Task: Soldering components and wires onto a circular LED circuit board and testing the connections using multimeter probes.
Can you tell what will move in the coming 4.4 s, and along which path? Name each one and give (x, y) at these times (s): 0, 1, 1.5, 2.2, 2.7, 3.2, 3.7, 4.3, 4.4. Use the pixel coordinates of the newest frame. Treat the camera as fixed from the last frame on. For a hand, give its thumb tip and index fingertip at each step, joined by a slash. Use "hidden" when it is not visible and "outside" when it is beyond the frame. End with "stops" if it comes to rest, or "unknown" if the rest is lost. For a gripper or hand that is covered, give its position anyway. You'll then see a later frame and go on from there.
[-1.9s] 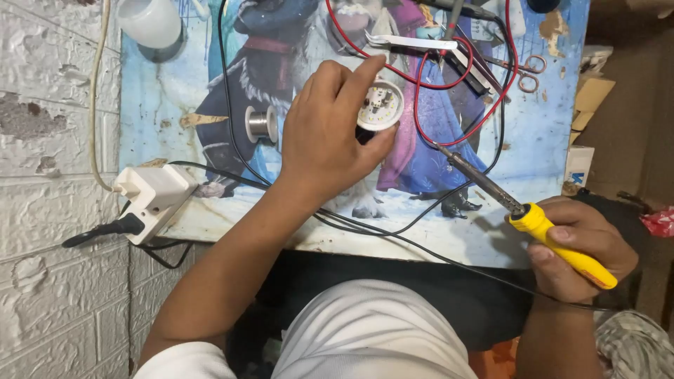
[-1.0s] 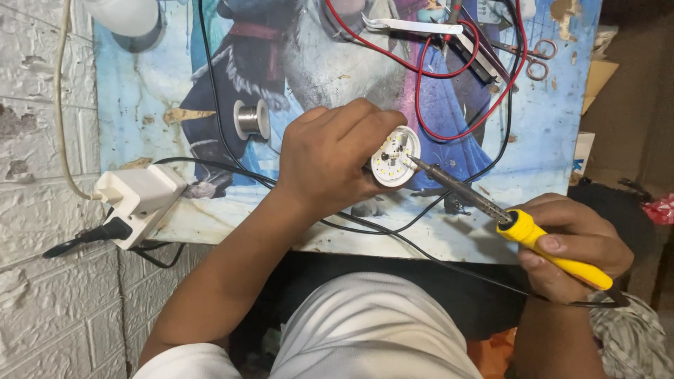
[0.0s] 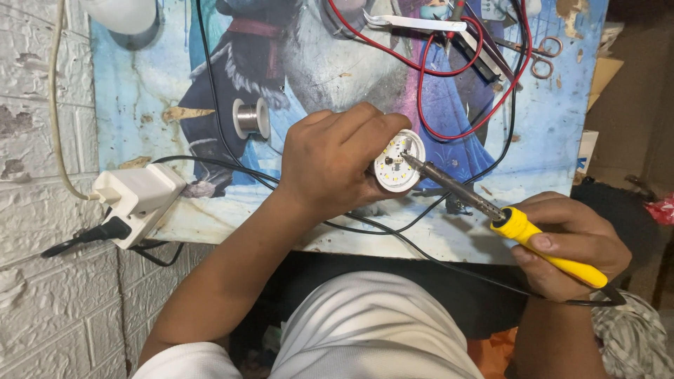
yellow-handled soldering iron: (511, 223) (520, 227) (519, 226) (518, 226) (526, 232) (523, 227) stops
left hand: (428, 172)/(405, 127) (426, 163)/(409, 129) (426, 177)/(410, 127) (428, 182)/(410, 123) (426, 193)/(409, 116) (429, 171)/(403, 145) (428, 166)/(405, 148) stops
right hand: (513, 247)/(534, 239) (535, 248)/(550, 228) (536, 249)/(549, 228) (536, 253)/(548, 233) (549, 245)/(557, 268) (542, 239)/(553, 254) (537, 248)/(549, 232) stops

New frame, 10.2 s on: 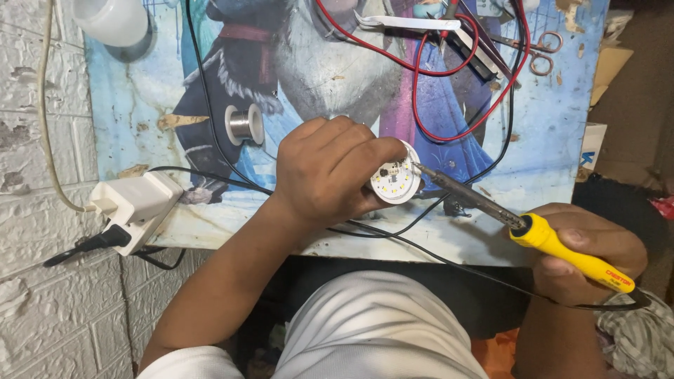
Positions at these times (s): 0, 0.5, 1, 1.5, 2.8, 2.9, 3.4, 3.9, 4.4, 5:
yellow-handled soldering iron: (531, 231) (522, 232) (517, 230) (524, 231) (516, 236) (513, 238) (505, 242) (479, 268) (460, 272) (457, 271)
left hand: (423, 173)/(395, 153) (412, 166)/(397, 153) (417, 168)/(399, 153) (415, 166)/(398, 153) (409, 162)/(396, 153) (404, 157)/(396, 153) (400, 165)/(396, 151) (399, 183)/(395, 147) (394, 150)/(395, 145) (404, 139)/(387, 149)
right hand: (553, 256)/(563, 241) (544, 253)/(550, 237) (535, 246)/(547, 232) (547, 250)/(553, 235) (533, 264)/(544, 245) (528, 266)/(539, 247) (518, 267)/(527, 251) (496, 305)/(493, 293) (472, 305)/(464, 301) (475, 278)/(457, 290)

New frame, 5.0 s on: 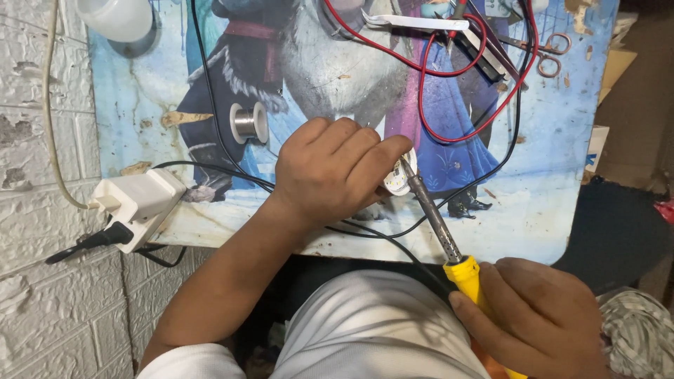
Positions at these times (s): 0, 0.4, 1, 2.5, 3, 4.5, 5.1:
yellow-handled soldering iron: (461, 270) (456, 268) (456, 268) (474, 270) (502, 264) (533, 251) (531, 246)
left hand: (412, 136)/(394, 145) (405, 134)/(394, 144) (405, 192)/(403, 135) (415, 180)/(401, 138) (419, 175)/(401, 143) (389, 145)/(403, 146) (412, 187)/(404, 143)
right hand: (479, 277)/(462, 289) (470, 290)/(452, 291) (472, 290)/(451, 291) (481, 319)/(473, 299) (518, 306)/(525, 278) (566, 282)/(570, 248) (577, 259)/(568, 252)

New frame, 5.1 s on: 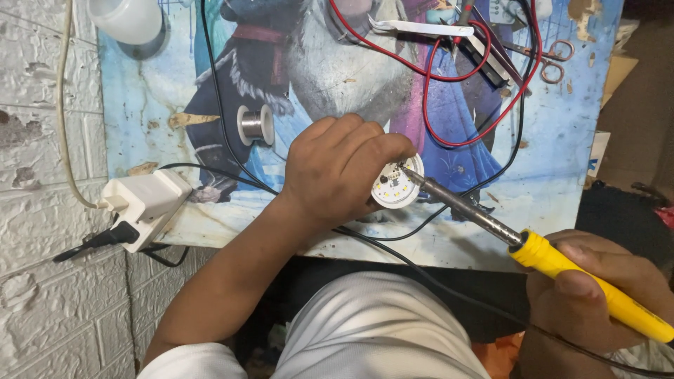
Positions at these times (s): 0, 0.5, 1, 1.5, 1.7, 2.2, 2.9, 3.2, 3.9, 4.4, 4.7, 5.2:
white LED bulb with exposed circuit board: (398, 181) (398, 181) (396, 182) (395, 182) (394, 180) (395, 139) (413, 136) stops
yellow-handled soldering iron: (531, 249) (533, 244) (531, 245) (539, 253) (559, 256) (541, 224) (547, 227) (539, 224) (495, 254) (490, 242) (480, 239) (472, 239)
spool of solder wire: (255, 125) (255, 125) (255, 125) (255, 125) (255, 125) (255, 125) (255, 125) (255, 125) (280, 162) (286, 162) stops
left hand: (414, 190)/(407, 146) (414, 202)/(404, 148) (410, 188)/(402, 147) (384, 139)/(401, 148) (416, 195)/(400, 144) (375, 136)/(419, 117) (318, 144)/(328, 115) (325, 156)/(335, 155) (386, 183)/(388, 173) (399, 176)/(395, 171) (400, 174)/(396, 166) (402, 172)/(398, 164)
right hand: (577, 262)/(568, 256) (585, 245)/(564, 254) (573, 260)/(568, 245) (585, 274)/(581, 259) (613, 278)/(597, 259) (558, 275)/(566, 246) (556, 271)/(568, 244) (565, 245)/(532, 232) (505, 283)/(514, 263) (497, 269)/(509, 254) (487, 268)/(497, 254) (476, 269)/(486, 255)

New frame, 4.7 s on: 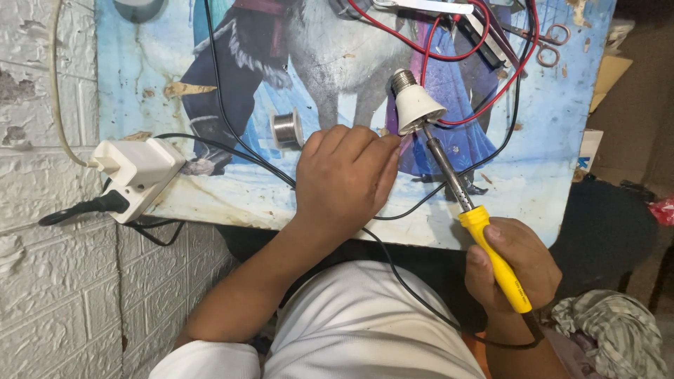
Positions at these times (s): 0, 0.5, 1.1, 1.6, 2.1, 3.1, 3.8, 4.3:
white LED bulb with exposed circuit board: (415, 103) (415, 103) (415, 103) (415, 103) (415, 103) (424, 114) (426, 115) (417, 109)
yellow-handled soldering iron: (474, 219) (467, 219) (465, 219) (464, 219) (513, 231) (520, 222) (514, 221) (516, 228)
spool of solder wire: (286, 130) (287, 128) (287, 128) (288, 128) (259, 104) stops
left hand: (398, 149)/(394, 141) (400, 148)/(397, 140) (400, 146)/(396, 140) (402, 144)/(398, 138) (348, 128)/(348, 80) (405, 147)/(423, 96) (407, 149)/(423, 95) (397, 131)/(415, 89)
right hand: (480, 247)/(491, 234) (469, 248)/(480, 234) (464, 250)/(478, 235) (462, 250)/(475, 235) (519, 261)/(529, 241) (539, 264)/(552, 235) (533, 258)/(542, 231) (546, 243)/(500, 231)

